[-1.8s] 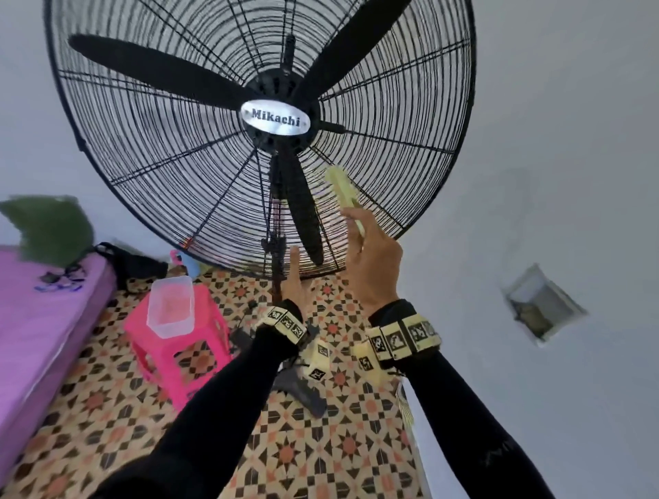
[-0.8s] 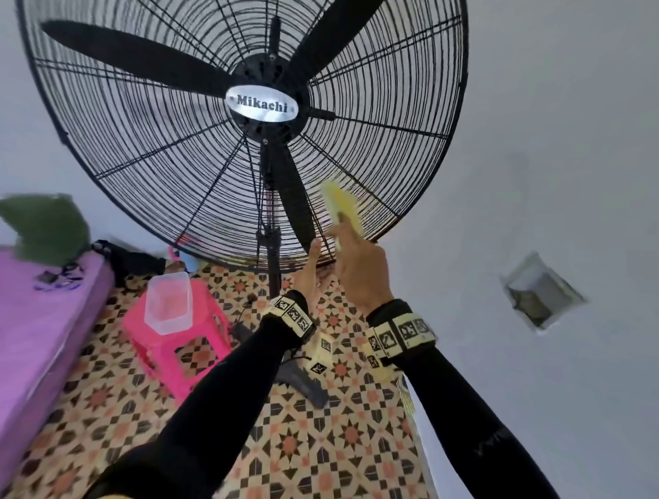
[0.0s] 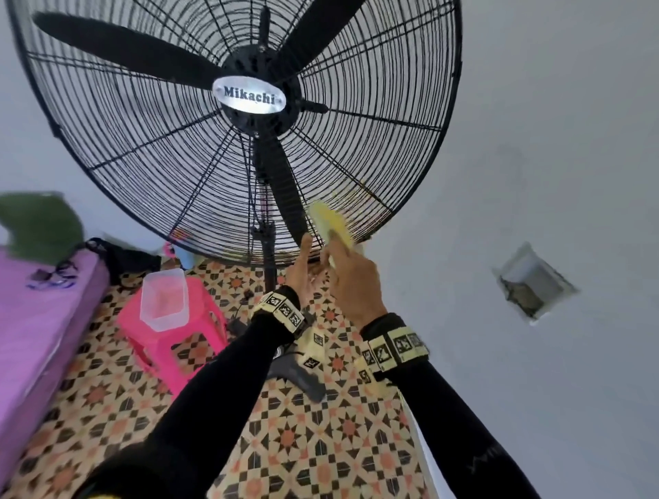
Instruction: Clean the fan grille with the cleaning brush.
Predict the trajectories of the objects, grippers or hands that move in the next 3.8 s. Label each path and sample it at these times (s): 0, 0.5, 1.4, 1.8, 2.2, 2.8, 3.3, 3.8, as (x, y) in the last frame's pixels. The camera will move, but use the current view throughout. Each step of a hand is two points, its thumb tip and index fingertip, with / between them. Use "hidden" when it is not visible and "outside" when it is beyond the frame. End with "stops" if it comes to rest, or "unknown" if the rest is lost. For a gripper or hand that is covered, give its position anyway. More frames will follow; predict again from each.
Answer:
yellow cleaning brush: (331, 225) (332, 248) (371, 252) (337, 262) (391, 243) (387, 245) (347, 271) (344, 265)
right hand: (330, 262)/(324, 247) (354, 282)/(344, 264) (380, 277)/(382, 270) (352, 294)/(347, 266) (406, 259)/(410, 255) (396, 262)/(415, 246) (359, 283)/(361, 274) (347, 287)/(355, 263)

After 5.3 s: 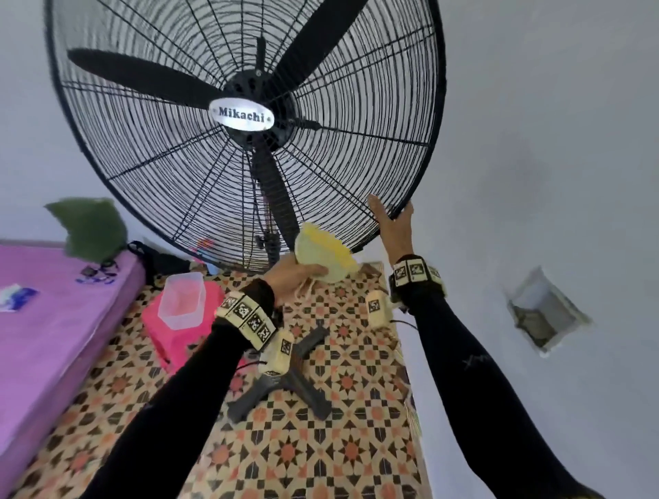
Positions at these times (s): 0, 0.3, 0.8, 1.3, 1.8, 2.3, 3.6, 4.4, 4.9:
yellow cleaning brush: (323, 253) (304, 217) (259, 150) (253, 131) (291, 177) (286, 167) (337, 224) (337, 262) (344, 266)
black pedestal fan: (252, 114) (253, 114) (248, 111) (248, 103) (254, 108) (252, 111) (265, 112) (264, 113) (270, 119)
left hand: (324, 273)/(323, 264) (293, 224)/(278, 209) (249, 152)/(243, 153) (238, 125)/(246, 136) (272, 156)/(271, 159) (272, 162)/(273, 163) (346, 229)/(335, 237) (340, 266)/(334, 259) (369, 290)/(350, 288)
right hand: (370, 194)/(403, 199) (367, 199)/(393, 208) (357, 199)/(394, 213) (356, 201)/(388, 212) (361, 205)/(396, 214) (359, 203)/(389, 209) (400, 154)/(396, 168) (377, 167)/(396, 185) (367, 179)/(391, 189)

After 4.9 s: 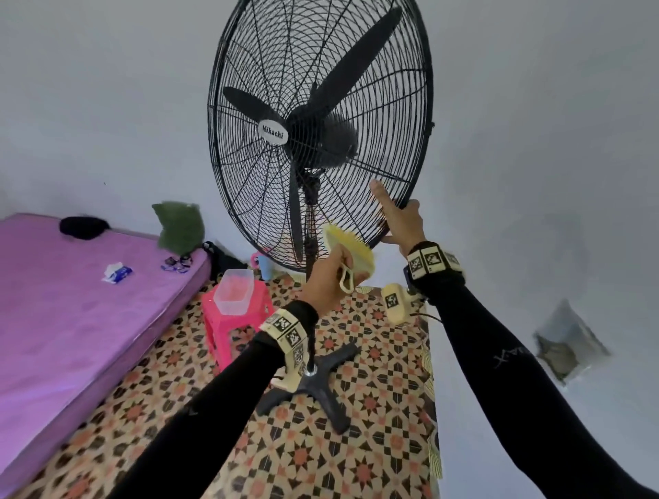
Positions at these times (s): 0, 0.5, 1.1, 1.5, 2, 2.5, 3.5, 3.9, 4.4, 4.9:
yellow cleaning brush: (348, 250) (353, 257) (311, 218) (309, 182) (301, 133) (287, 161) (299, 137) (298, 147) (311, 150) (307, 168)
black pedestal fan: (307, 136) (313, 137) (315, 136) (305, 133) (302, 125) (300, 129) (296, 125) (298, 123) stops
left hand: (367, 274)/(350, 268) (362, 270)/(346, 271) (316, 224)/(304, 227) (303, 187)/(294, 179) (283, 135)/(284, 138) (275, 158)/(278, 160) (286, 140)/(286, 142) (285, 148)/(284, 152) (297, 152)/(294, 155) (296, 172)/(296, 174)
right hand: (373, 182)/(404, 199) (376, 176)/(405, 196) (378, 175)/(401, 198) (382, 166)/(411, 186) (387, 163)/(426, 182) (391, 165)/(432, 185) (385, 162)/(422, 183) (387, 163)/(422, 182) (389, 167)/(428, 185) (390, 168)/(430, 185)

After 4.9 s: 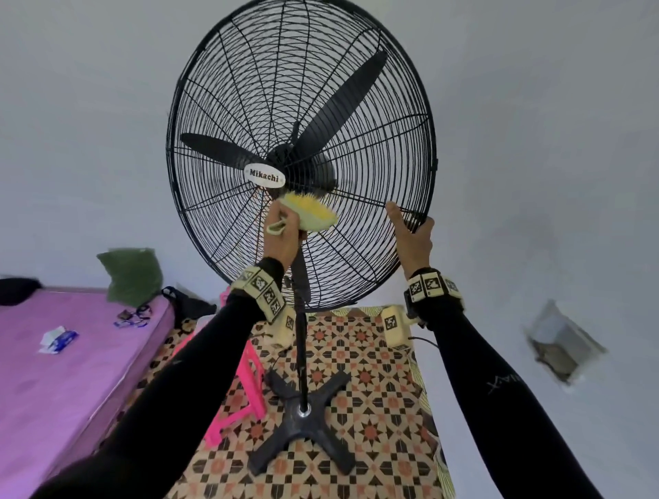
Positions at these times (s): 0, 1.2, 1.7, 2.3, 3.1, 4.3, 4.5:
yellow cleaning brush: (306, 212) (327, 197) (333, 204) (333, 238) (350, 227) (356, 275) (364, 256)
black pedestal fan: (292, 170) (290, 171) (290, 173) (290, 174) (294, 174) (304, 177) (304, 180)
left hand: (294, 216)/(296, 219) (315, 199)/(313, 203) (322, 209)/(318, 212) (326, 248)/(322, 250) (342, 232)/(340, 234) (355, 292)/(350, 281) (372, 267)/(359, 270)
right hand: (392, 205)/(426, 214) (385, 206)/(422, 215) (383, 208)/(424, 215) (408, 200)/(413, 215) (412, 205)/(402, 214) (404, 214)/(388, 226) (396, 214)/(385, 225)

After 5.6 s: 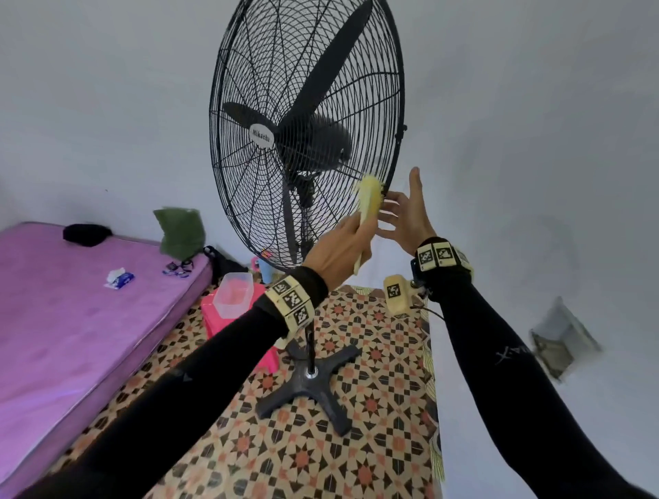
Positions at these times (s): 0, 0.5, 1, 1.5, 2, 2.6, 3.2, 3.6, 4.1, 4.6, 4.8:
yellow cleaning brush: (368, 204) (361, 240) (348, 252) (297, 149) (295, 153) (307, 156) (321, 155) (346, 165) (313, 165) (344, 165) (316, 159)
black pedestal fan: (298, 140) (298, 139) (293, 139) (285, 131) (283, 128) (283, 129) (287, 131) (292, 133) stops
left hand: (358, 250)/(372, 223) (340, 269)/(374, 228) (343, 266)/(361, 229) (280, 148)/(282, 152) (268, 135)/(275, 147) (286, 141)/(292, 151) (291, 136)/(303, 151) (316, 144)/(325, 157) (299, 144)/(298, 160) (322, 140)/(320, 157) (300, 129)/(300, 151)
right hand: (414, 168)/(377, 195) (416, 170)/(379, 194) (405, 172)/(376, 197) (371, 142)/(392, 165) (382, 148)/(405, 164) (394, 148)/(399, 165) (398, 151)/(394, 168) (398, 152)/(390, 167) (400, 152)/(391, 167) (400, 151)/(392, 165) (404, 149)/(393, 166)

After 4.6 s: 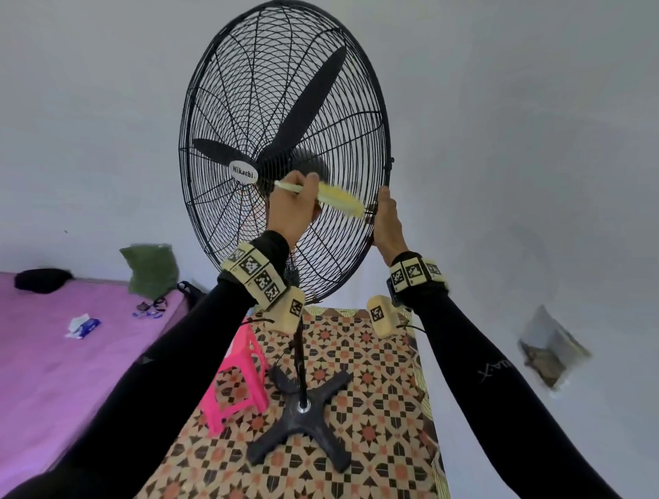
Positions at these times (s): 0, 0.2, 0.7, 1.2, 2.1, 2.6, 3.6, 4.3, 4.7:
yellow cleaning brush: (335, 199) (304, 194) (310, 186) (346, 196) (309, 196) (281, 220) (271, 150) (265, 155) (272, 166)
black pedestal fan: (279, 168) (281, 166) (280, 169) (287, 168) (291, 170) (276, 167) (262, 166) stops
left hand: (310, 176)/(310, 192) (287, 166)/(288, 187) (336, 199)/(330, 207) (360, 211)/(368, 211) (293, 187)/(300, 195) (270, 186)/(272, 200) (252, 166)/(262, 154) (250, 159)/(256, 153) (258, 172)/(263, 166)
right hand: (388, 182)/(377, 194) (391, 181)/(377, 194) (393, 185)/(371, 198) (408, 186)/(369, 205) (401, 182)/(371, 203) (364, 150)/(389, 163) (354, 123)/(388, 144) stops

